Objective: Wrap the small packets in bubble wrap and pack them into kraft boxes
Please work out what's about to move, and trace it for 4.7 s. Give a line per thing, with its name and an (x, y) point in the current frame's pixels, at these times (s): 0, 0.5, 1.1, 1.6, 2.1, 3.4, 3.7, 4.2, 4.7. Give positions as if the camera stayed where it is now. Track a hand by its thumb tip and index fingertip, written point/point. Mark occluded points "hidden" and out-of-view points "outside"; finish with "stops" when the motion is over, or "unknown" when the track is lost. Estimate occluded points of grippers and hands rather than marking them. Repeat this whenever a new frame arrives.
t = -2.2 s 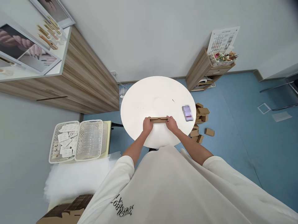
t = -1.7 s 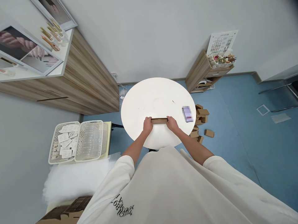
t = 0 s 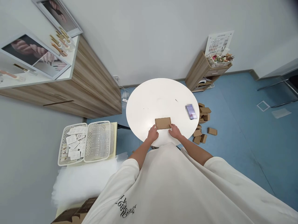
folded kraft box: (163, 123) (166, 125) (195, 118) (220, 110) hidden hidden hidden hidden hidden
left hand: (157, 133)/(158, 127) (163, 134)/(162, 128) (191, 127)/(191, 122) (214, 116)/(214, 109) (204, 118)/(204, 112) (137, 141)/(134, 135) (119, 149)/(117, 143) (109, 148)/(108, 142) (107, 139)/(106, 132)
right hand: (170, 130)/(169, 125) (171, 130)/(171, 127) (200, 126)/(200, 122) (220, 121)/(221, 117) (214, 123)/(212, 120) (146, 135)/(145, 131) (128, 142)/(127, 138) (114, 137)/(113, 134) (106, 131)/(106, 131)

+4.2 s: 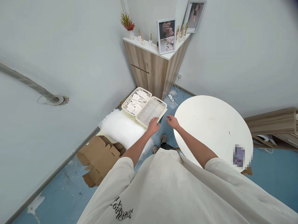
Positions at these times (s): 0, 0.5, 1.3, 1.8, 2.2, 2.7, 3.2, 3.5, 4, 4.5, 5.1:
small clear plastic case: hidden hidden (158, 115) (161, 111) (177, 118) (191, 134) (204, 144) (203, 144) (204, 144) (205, 143) (206, 142)
left hand: (159, 124)/(160, 118) (159, 116)/(160, 111) (157, 117)/(159, 112) (158, 116)/(160, 111) (172, 123)/(173, 117) (190, 139)/(188, 133) (207, 151)/(205, 145) (204, 149)/(203, 144) (201, 147)/(202, 143) (206, 144)/(207, 140) (206, 141)/(204, 140)
right hand: (167, 119)/(166, 116) (161, 110)/(160, 110) (161, 110)/(161, 110) (166, 107)/(167, 108) (182, 121)/(181, 122) (197, 138)/(195, 140) (209, 150)/(208, 151) (210, 152)/(209, 151) (213, 153)/(211, 147) (215, 147)/(212, 145) (216, 146)/(214, 149)

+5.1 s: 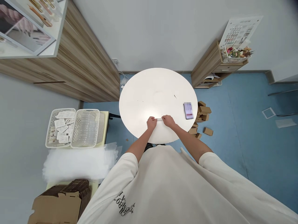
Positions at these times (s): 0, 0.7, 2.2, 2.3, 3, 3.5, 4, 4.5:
left hand: (156, 119)/(155, 118) (156, 121)/(155, 118) (156, 130)/(160, 123) (157, 130)/(160, 122) (147, 130)/(148, 122) (121, 135)/(119, 127) (81, 141)/(81, 134) (62, 138)/(63, 134)
right hand: (164, 118)/(164, 123) (163, 118)/(162, 120) (166, 127)/(163, 119) (165, 126)/(162, 118) (159, 123)/(156, 116) (131, 127)/(127, 123) (97, 135)/(93, 130) (83, 135)/(79, 131)

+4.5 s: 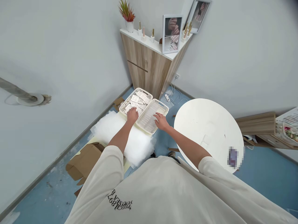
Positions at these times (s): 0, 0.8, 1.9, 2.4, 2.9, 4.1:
small packet of press-on nails: hidden hidden (199, 123) (235, 146) (231, 149) (229, 147)
left hand: (137, 112)/(137, 109) (131, 107)/(135, 106) (184, 124)/(184, 120) (206, 141)/(207, 140) (205, 148)/(205, 147) (203, 144)/(203, 138)
right hand: (156, 120)/(153, 116) (152, 115)/(149, 112) (191, 124)/(191, 123) (215, 144)/(214, 143) (212, 149)/(210, 146) (212, 148)/(210, 143)

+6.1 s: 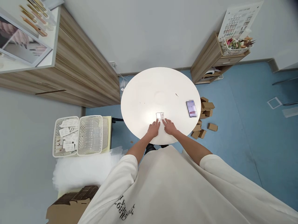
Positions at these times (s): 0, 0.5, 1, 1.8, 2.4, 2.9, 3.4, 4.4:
small clear plastic case: (160, 116) (153, 116) (143, 116) stops
left hand: (159, 131)/(161, 122) (154, 130)/(155, 121) (143, 130)/(144, 122) (140, 144)/(139, 136) (125, 171)/(123, 163) (107, 184)/(107, 175) (106, 186)/(107, 179) (105, 188)/(107, 180)
right hand: (165, 128)/(163, 120) (158, 128)/(156, 119) (146, 129)/(145, 119) (149, 137)/(148, 130) (136, 158)/(134, 152) (116, 174)/(116, 167) (108, 175)/(107, 169) (99, 179)/(98, 173)

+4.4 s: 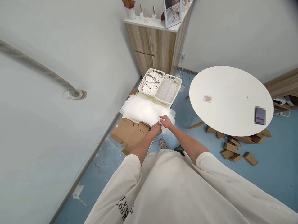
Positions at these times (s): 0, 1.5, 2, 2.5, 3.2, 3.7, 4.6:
bubble wrap sheet: (147, 111) (214, 112) (227, 110) (227, 106) (229, 104) stops
left hand: (160, 129)/(161, 127) (210, 119)/(210, 115) (214, 119)/(215, 117) (217, 117)/(220, 116) (216, 113)/(220, 113) (217, 112)/(221, 109) (208, 99)/(211, 95)
right hand: (161, 120)/(159, 117) (237, 111)/(230, 107) (242, 107)/(240, 99) (225, 115)/(222, 112) (232, 117)/(230, 113) (230, 111)/(227, 107) (218, 119)/(214, 113)

